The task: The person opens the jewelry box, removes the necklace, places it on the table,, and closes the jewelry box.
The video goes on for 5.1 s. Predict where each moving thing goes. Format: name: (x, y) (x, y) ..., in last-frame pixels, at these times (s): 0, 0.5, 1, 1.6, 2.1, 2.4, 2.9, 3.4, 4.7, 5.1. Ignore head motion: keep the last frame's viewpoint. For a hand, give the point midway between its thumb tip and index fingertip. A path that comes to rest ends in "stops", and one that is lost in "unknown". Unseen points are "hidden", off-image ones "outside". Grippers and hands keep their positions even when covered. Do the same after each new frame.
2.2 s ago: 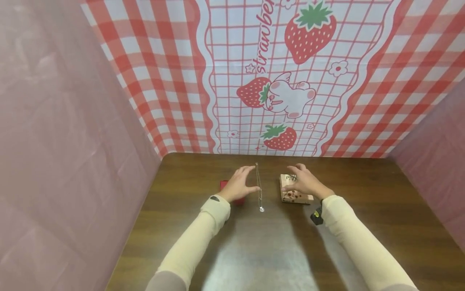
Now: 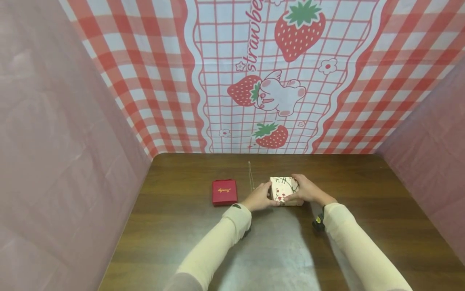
cream floral box lid: (285, 189) (282, 192) (283, 194) (283, 194) (283, 194) (284, 192) (287, 190) (297, 185) (319, 204) (321, 217)
cream jewelry box base: hidden hidden hidden hidden hidden (282, 202) (283, 201) (284, 200) (281, 193) (281, 192)
right hand: (291, 186) (290, 192) (289, 196) (290, 195) (291, 195) (293, 193) (294, 191) (302, 186) (326, 205) (327, 218)

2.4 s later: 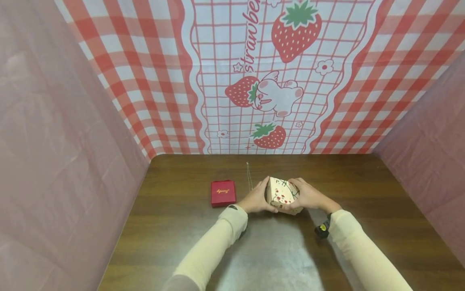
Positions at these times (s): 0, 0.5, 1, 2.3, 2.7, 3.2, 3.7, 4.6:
cream floral box lid: (283, 192) (285, 190) (295, 185) (317, 203) (319, 217) (318, 229) (318, 231) (321, 235)
cream jewelry box base: (280, 202) (281, 201) (282, 200) (279, 193) stops
black velvet insert pad: hidden hidden (282, 200) (279, 192) stops
right hand: (291, 194) (292, 191) (300, 186) (324, 205) (325, 218) (325, 231) (327, 233) (321, 218)

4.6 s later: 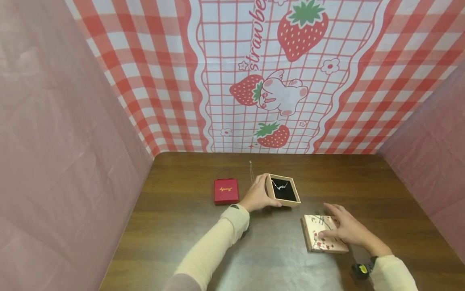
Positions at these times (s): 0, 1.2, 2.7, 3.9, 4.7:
right hand: (324, 218) (311, 189) (298, 192) (297, 189) (296, 189)

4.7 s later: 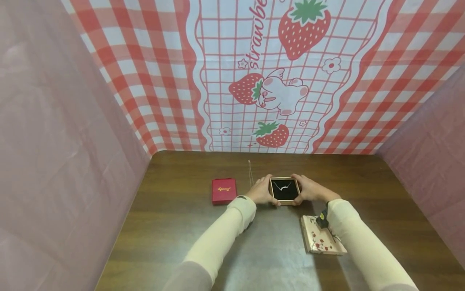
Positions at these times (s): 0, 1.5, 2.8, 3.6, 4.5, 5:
thin necklace with zigzag pendant: (283, 188) (282, 188) (282, 186) (286, 180) (290, 174) (290, 173)
right hand: (295, 189) (288, 184) (288, 187) (291, 177) (296, 171) (294, 170)

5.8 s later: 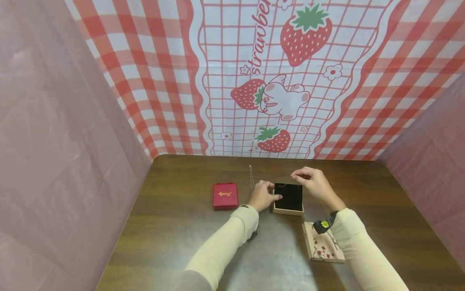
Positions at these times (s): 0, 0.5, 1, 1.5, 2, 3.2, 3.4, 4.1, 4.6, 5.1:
thin necklace with zigzag pendant: (291, 179) (291, 179) (292, 178) (292, 177) (294, 176) (296, 173) (296, 173) (294, 170) (292, 168) (293, 165)
right hand: (296, 176) (295, 176) (297, 174) (298, 172) (299, 171) (303, 169) (302, 168) (301, 164) (297, 160) (300, 154)

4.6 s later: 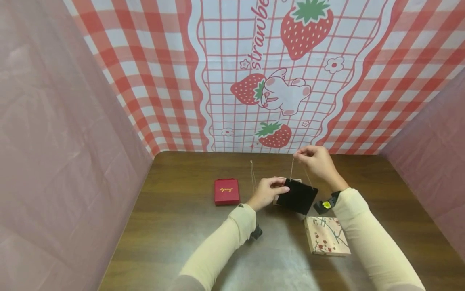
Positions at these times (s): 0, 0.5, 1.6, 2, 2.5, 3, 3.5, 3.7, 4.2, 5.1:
black velvet insert pad: (297, 196) (297, 192) (288, 184) (283, 182) (285, 186) (281, 187) stops
thin necklace with zigzag pendant: (294, 163) (294, 160) (302, 161) (305, 161) (309, 162) (314, 153) (311, 157) (308, 157) (309, 161) (325, 173)
left hand: (292, 185) (291, 182) (279, 175) (276, 174) (275, 176) stops
right hand: (298, 155) (301, 149) (307, 155) (314, 150) (319, 142) (326, 130) (325, 136) (322, 137) (323, 139) (338, 143)

